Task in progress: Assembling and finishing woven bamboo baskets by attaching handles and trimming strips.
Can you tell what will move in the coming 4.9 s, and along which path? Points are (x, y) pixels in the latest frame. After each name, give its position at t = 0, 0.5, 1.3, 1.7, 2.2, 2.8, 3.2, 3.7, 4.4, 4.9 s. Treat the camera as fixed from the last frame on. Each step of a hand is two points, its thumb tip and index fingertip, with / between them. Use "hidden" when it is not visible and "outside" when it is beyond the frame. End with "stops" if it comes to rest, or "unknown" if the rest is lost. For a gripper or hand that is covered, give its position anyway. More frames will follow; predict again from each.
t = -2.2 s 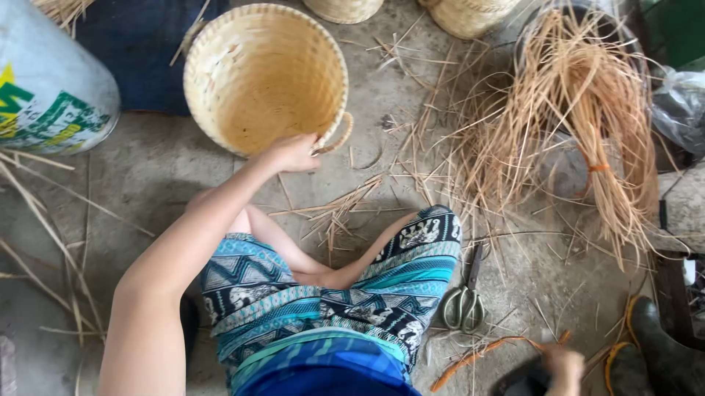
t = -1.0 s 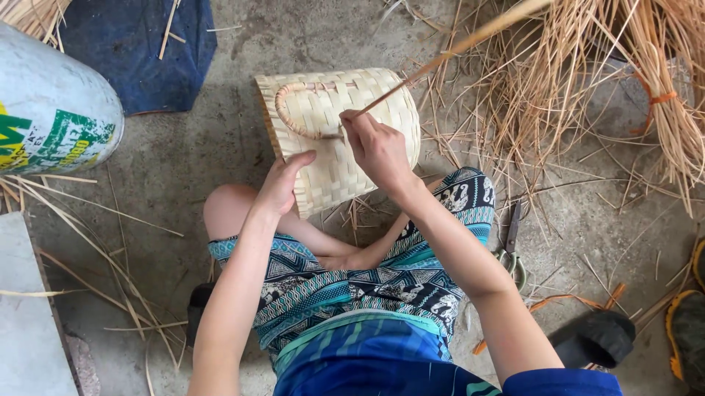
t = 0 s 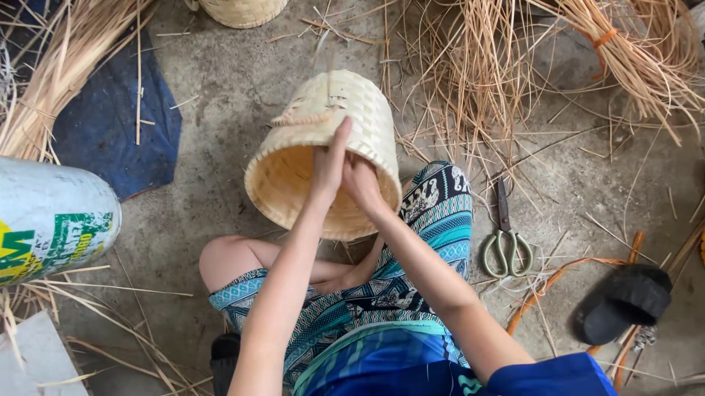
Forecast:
woven bamboo basket with handles: (325, 156) (334, 158) (302, 160) (297, 178) (320, 187) (322, 182) (317, 179) (320, 180) stops
thin rattan binding strip: (335, 72) (397, 61) (362, 222) (365, 287) (322, 203) (318, 147) (314, 150) (315, 154) stops
left hand: (346, 126)/(332, 114) (362, 127)/(348, 119) (282, 99)/(278, 99) (294, 180)/(304, 165) (276, 195)/(303, 187) (288, 190)/(299, 185) (292, 188)/(302, 182) (289, 185)/(304, 177) (290, 193)/(306, 184) (290, 194)/(305, 182)
right hand: (343, 157)/(347, 145) (344, 146)/(328, 145) (423, 314)/(414, 312) (407, 146)/(396, 137) (331, 210)/(319, 208) (322, 172)/(321, 165) (319, 175)/(317, 168) stops

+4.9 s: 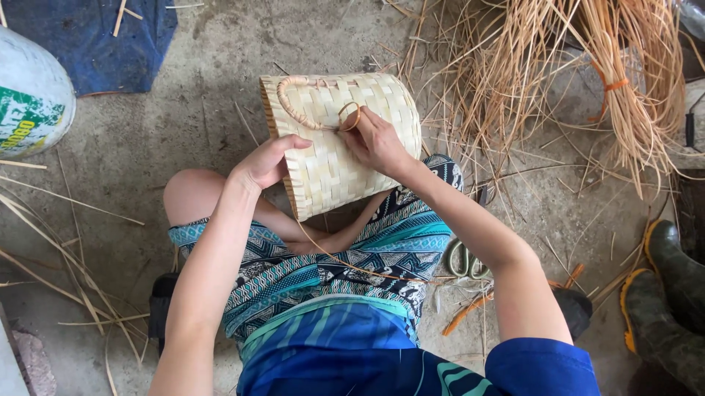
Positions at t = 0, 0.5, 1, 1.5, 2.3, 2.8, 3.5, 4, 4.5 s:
woven bamboo basket with handles: (339, 143) (338, 136) (340, 138) (304, 89) (286, 126) (290, 124) (313, 107) (315, 109) (316, 113)
thin rattan binding strip: (349, 110) (346, 102) (346, 110) (305, 59) (390, 212) (448, 176) (354, 168) (327, 227) (326, 231)
left hand: (307, 142)/(323, 135) (303, 140)/(318, 131) (294, 126)/(318, 126) (298, 151)/(314, 126) (287, 101)/(304, 85) (280, 11)/(291, 24) outside/(270, 16) (283, 3)/(270, 21) (286, 6)/(274, 25)
right hand: (344, 136)/(347, 126) (340, 131)/(343, 120) (342, 137)/(346, 128) (316, 202)/(318, 168) (419, 242)/(394, 230) (539, 231)/(518, 220) (363, 100)/(356, 85) (331, 86)/(323, 85) (326, 85)/(317, 85)

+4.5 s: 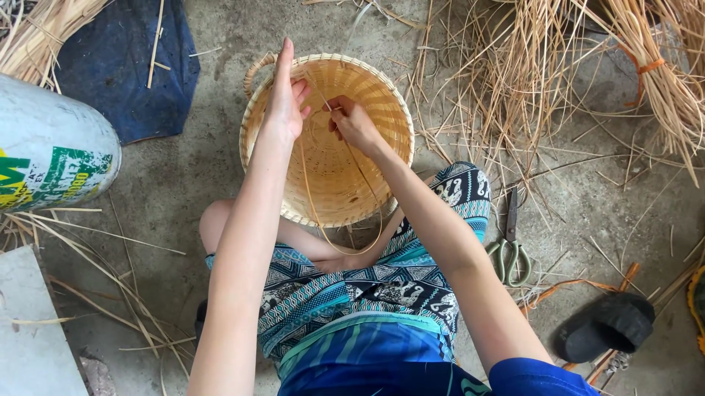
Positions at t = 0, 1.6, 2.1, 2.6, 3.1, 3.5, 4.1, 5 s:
woven bamboo basket with handles: (326, 140) (336, 226) (345, 223) (358, 274) (333, 206) (338, 210) (348, 249) (393, 235)
thin rattan binding strip: (347, 252) (389, 215) (343, 245) (302, 272) (267, 295) (261, 318) (244, 319) (385, 248)
long metal needle: (325, 101) hidden hidden hidden (373, 211) (353, 232) hidden hidden
left hand: (285, 48)/(279, 62) (315, 189)/(332, 206) (326, 208)/(339, 224) (336, 228)/(342, 238) (309, 146)/(321, 115) (318, 152)/(332, 122) (362, 249)/(363, 228) (351, 334)/(356, 329)
right hand: (333, 112)/(324, 112) (483, 160)/(465, 156) unknown

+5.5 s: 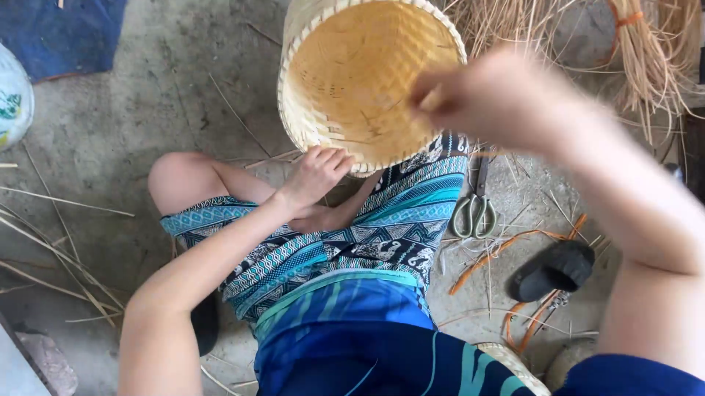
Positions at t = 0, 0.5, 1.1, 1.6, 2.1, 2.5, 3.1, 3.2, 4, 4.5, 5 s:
woven bamboo basket with handles: (369, 79) (374, 84) (289, 34) (295, 50) (291, 53) (260, 51) (264, 49) (264, 49) (239, 26) (304, 66) (303, 74)
thin rattan binding strip: (485, 153) (491, 162) (294, 46) (146, 103) (339, 58) (426, 196) (381, 188) (381, 189) (349, 230) (346, 229) (360, 223)
long metal needle: hidden (350, 142) (341, 101) (331, 56) (438, 25) (389, 61) (326, 108) (325, 112) (303, 101) (332, 134) hidden
left hand: (340, 171)/(348, 157) (338, 174)/(347, 159) (332, 105)/(331, 104) (272, 85)/(272, 68) (278, 82)/(283, 70) (257, 94)/(241, 92) (273, 95)/(259, 96) (273, 95)/(261, 95) (311, 134)/(305, 138) (339, 157)/(338, 160) (330, 169)/(332, 156)
right hand: (450, 100)/(447, 93) (376, 152)/(375, 148) (364, 121)/(362, 108) (329, 67)/(321, 60) (421, 23)/(402, 21) (661, 76)/(628, 64) (348, 131)/(349, 143) (346, 133)/(347, 145) (323, 121)/(332, 116) (327, 127)/(335, 120) outside

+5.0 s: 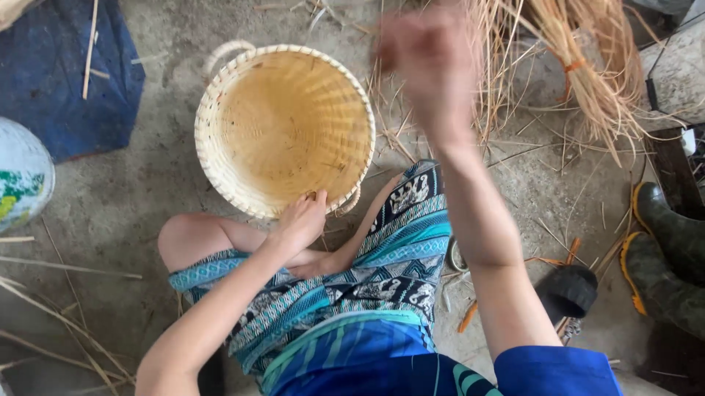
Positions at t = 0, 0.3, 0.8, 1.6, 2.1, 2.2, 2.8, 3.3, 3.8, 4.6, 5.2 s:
woven bamboo basket with handles: (286, 130) (302, 134) (305, 140) (298, 116) (273, 119) (304, 127) (363, 157) (319, 123) (307, 139) (318, 140) (302, 144)
thin rattan binding strip: (349, 252) (360, 238) (293, 148) (289, 159) (203, 164) (179, 165) (227, 148) (202, 145) (361, 243) (342, 221) (364, 233)
long metal needle: hidden hidden hidden hidden hidden (67, 164) (132, 115) (78, 90) (403, 290) (393, 280) (406, 283)
left hand: (318, 210)/(319, 198) (313, 217)/(314, 204) (324, 220)/(310, 212) (301, 190)/(292, 171) (302, 183)/(300, 184) (306, 179)/(309, 172) (325, 192)/(336, 183) (315, 192)/(308, 193) (324, 213)/(324, 208) (320, 210)/(319, 196) (332, 209)/(324, 201)
right hand: (400, 36)/(394, 27) (353, 125)/(341, 109) (311, 169)/(313, 175) (310, 185)/(312, 180) (371, 224)/(370, 207) (368, 215)/(369, 199) (372, 198)/(368, 203) (371, 167)/(375, 168) (310, 168)/(315, 168) (322, 173)/(324, 180) (308, 179)/(323, 183)

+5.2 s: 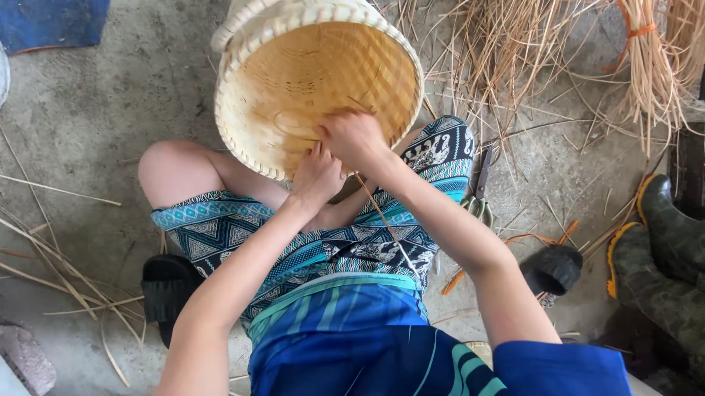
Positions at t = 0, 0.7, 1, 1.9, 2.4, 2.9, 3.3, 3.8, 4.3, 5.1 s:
woven bamboo basket with handles: (318, 86) (317, 71) (307, 62) (338, 72) (348, 72) (338, 49) (315, 102) (464, 236) (580, 229) outside
thin rattan binding strip: (372, 200) (357, 267) (366, 245) (384, 202) (391, 193) (374, 184) (352, 113) (278, 226) (329, 206) (387, 184)
green-handled scissors: (479, 201) (479, 201) (479, 201) (511, 200) (430, 141) (517, 139) (474, 224) (504, 271) stops
left hand: (341, 167)/(333, 157) (357, 165)/(348, 140) (358, 158)/(340, 138) (345, 140)/(347, 119) (353, 137)/(354, 109) (342, 117)/(345, 104) outside (320, 91)/(336, 92) (194, 33)/(225, 30) (386, 9)/outside
right hand: (321, 131)/(337, 138) (406, 395)/(408, 371) (422, 287)/(401, 276) (494, 216)/(509, 207) (458, 151)/(471, 126) (515, 172)/(539, 161) (470, 238)/(483, 237) (504, 200)/(518, 172) (683, 284)/(657, 255) (489, 188)/(455, 161)

